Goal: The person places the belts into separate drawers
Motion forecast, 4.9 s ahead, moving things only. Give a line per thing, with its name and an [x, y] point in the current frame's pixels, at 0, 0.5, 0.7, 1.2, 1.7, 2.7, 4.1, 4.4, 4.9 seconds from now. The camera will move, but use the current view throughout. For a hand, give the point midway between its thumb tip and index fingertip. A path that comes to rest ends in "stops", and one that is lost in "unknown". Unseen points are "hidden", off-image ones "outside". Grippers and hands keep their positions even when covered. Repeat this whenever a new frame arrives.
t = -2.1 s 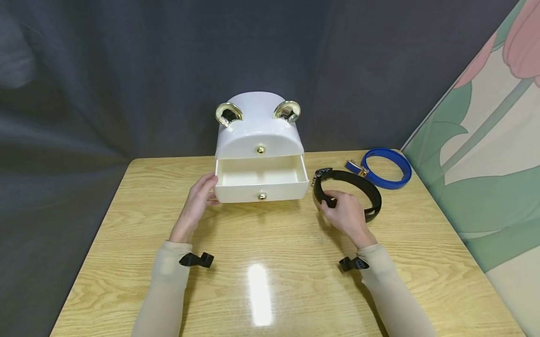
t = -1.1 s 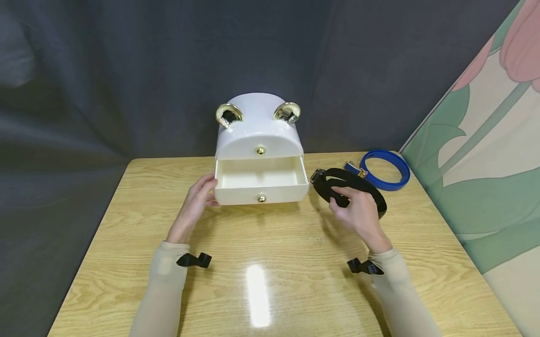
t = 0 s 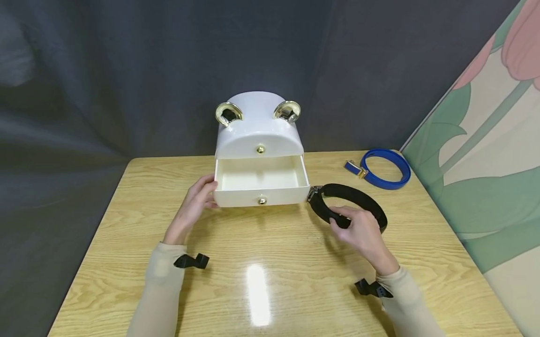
black belt: [348, 208] [346, 211] [344, 214] [344, 215] [342, 217] [329, 212] [350, 221] [365, 218] [342, 213]
right hand: [336, 214] [336, 230] [346, 206] [340, 189] [325, 193] [347, 191] [368, 192] [383, 188] [354, 178]

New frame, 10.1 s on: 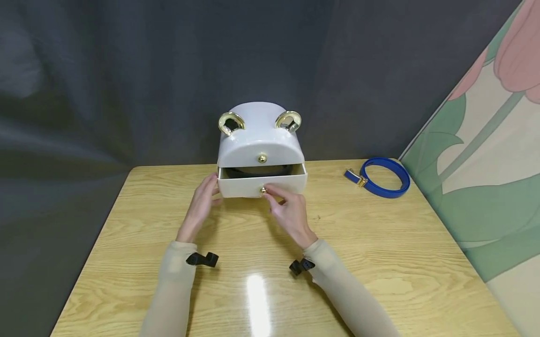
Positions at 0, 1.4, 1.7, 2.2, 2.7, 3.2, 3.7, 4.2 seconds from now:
left hand: [223, 173] [225, 175] [226, 177] [225, 176] [226, 175] [225, 173] [227, 181] [229, 184]
right hand: [270, 191] [268, 183] [267, 183] [275, 181] [305, 169] [305, 168] [269, 193] [264, 194]

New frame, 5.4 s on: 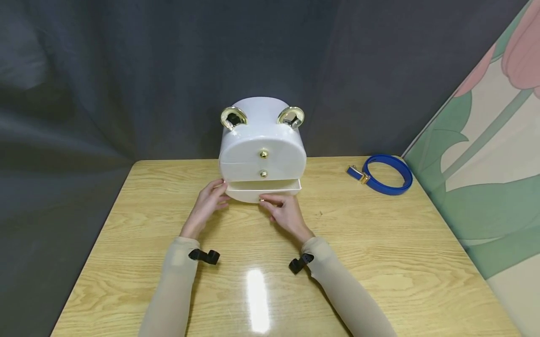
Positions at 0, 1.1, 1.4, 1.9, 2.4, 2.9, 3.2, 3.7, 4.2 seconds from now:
white round-bottomed drawer with gold knob: [262, 191] [262, 198] stops
right hand: [265, 200] [266, 215] [267, 217] [267, 220] [267, 221] [271, 223] [277, 221] [291, 211] [307, 194]

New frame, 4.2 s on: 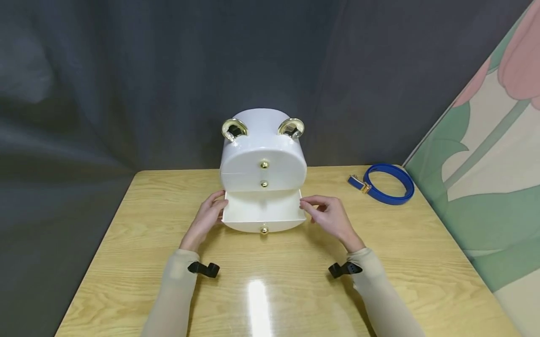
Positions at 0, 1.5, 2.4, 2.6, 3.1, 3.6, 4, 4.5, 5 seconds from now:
blue belt with gold buckle: [387, 184] [386, 182] [382, 187] [379, 188] [377, 190] [376, 193] [374, 194] [375, 198] [359, 199]
right hand: [307, 203] [366, 180] [369, 191] [365, 193] [363, 199] [363, 203] [362, 206] [368, 207] [360, 212]

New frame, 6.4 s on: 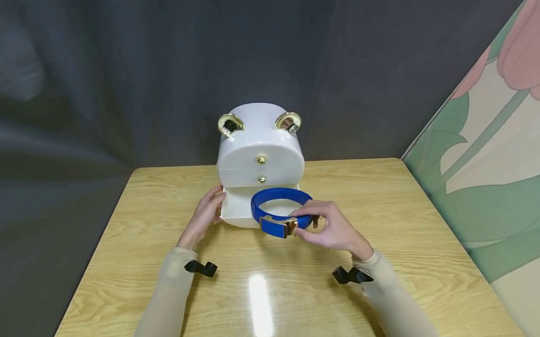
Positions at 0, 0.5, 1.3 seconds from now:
blue belt with gold buckle: [282, 211] [274, 206] [267, 200]
right hand: [299, 226] [285, 219] [272, 210]

